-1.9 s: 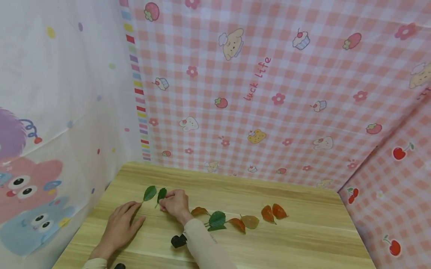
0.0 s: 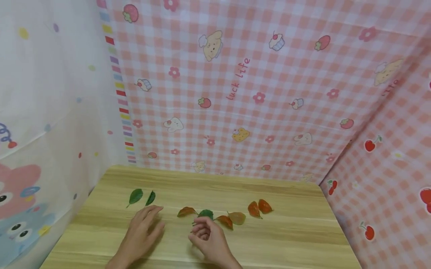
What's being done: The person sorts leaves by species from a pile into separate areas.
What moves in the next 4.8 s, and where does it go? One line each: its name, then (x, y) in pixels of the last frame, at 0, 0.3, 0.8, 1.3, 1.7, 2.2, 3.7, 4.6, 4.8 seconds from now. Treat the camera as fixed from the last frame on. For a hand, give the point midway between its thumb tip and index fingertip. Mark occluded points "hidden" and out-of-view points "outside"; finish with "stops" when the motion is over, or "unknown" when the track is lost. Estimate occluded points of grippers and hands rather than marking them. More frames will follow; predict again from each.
slender green leaf: (204, 226) (204, 226) (204, 226) (204, 226) (207, 227) (207, 229) (184, 218) (166, 206) (165, 204)
left hand: (165, 212) (181, 216) (196, 216) (201, 224) (201, 225) (200, 226) (180, 222) (165, 211) (162, 208)
right hand: (192, 224) (202, 227) (210, 225) (212, 219) (220, 218) (223, 218) stops

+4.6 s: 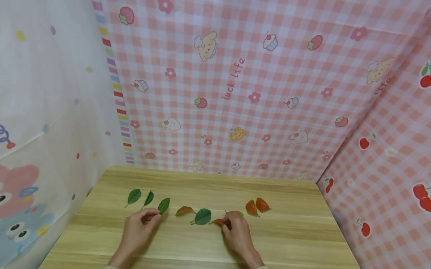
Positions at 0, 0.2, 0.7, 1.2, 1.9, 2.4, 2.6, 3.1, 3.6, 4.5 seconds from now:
red-orange leaf: (218, 222) (218, 222) (218, 222) (218, 223) (219, 222) (220, 219) (223, 216) (232, 215) (241, 212) (279, 203)
left hand: (163, 210) (160, 208) (157, 204) stops
right hand: (222, 220) (222, 220) (222, 220) (222, 220) (222, 219) (223, 215) (224, 214) (234, 212) (239, 211) (277, 205)

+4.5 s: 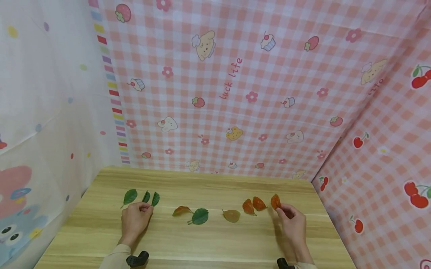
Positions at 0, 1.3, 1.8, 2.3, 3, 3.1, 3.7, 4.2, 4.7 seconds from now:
left hand: (154, 204) (153, 204) (153, 204) (154, 204) (153, 204) (154, 204) (154, 205) (149, 204) (167, 212)

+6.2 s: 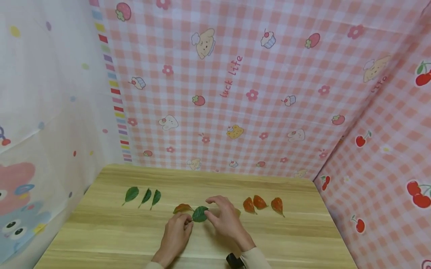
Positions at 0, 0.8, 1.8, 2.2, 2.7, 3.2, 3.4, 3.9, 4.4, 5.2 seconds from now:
broad green leaf: (200, 214) (197, 217) (197, 221) (193, 225) (177, 230) (169, 218) (167, 217) (167, 208) (168, 204) (169, 200)
left hand: (193, 219) (192, 219) (189, 223) (183, 228) (172, 231) (163, 220) (161, 219) (162, 212) (163, 208) (165, 205)
right hand: (205, 203) (192, 205) stops

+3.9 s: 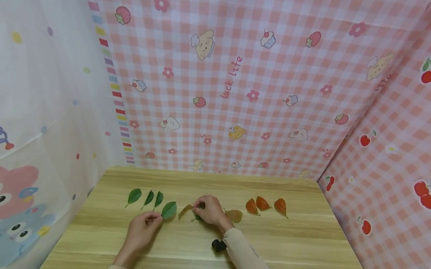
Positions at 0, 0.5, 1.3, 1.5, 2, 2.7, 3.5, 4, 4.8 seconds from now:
broad green leaf: (169, 210) (170, 206) (172, 201) stops
curled orange-brown leaf: (185, 210) (185, 210) (185, 209) (185, 209) (185, 211) (192, 204) (221, 195) (249, 190) (295, 197)
right hand: (193, 206) (193, 206) (193, 206) (193, 206) (193, 205) (199, 196) (227, 196) (251, 195) (293, 202)

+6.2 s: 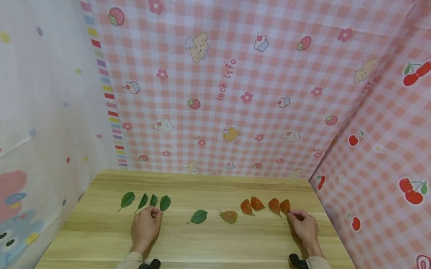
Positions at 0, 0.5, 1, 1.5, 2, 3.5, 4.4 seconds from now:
left hand: (162, 209) (162, 209) (162, 209) (162, 209) (162, 210) (191, 219) (194, 217)
right hand: (285, 210) (286, 210) (286, 210) (286, 209) (285, 209) (236, 213) (221, 215)

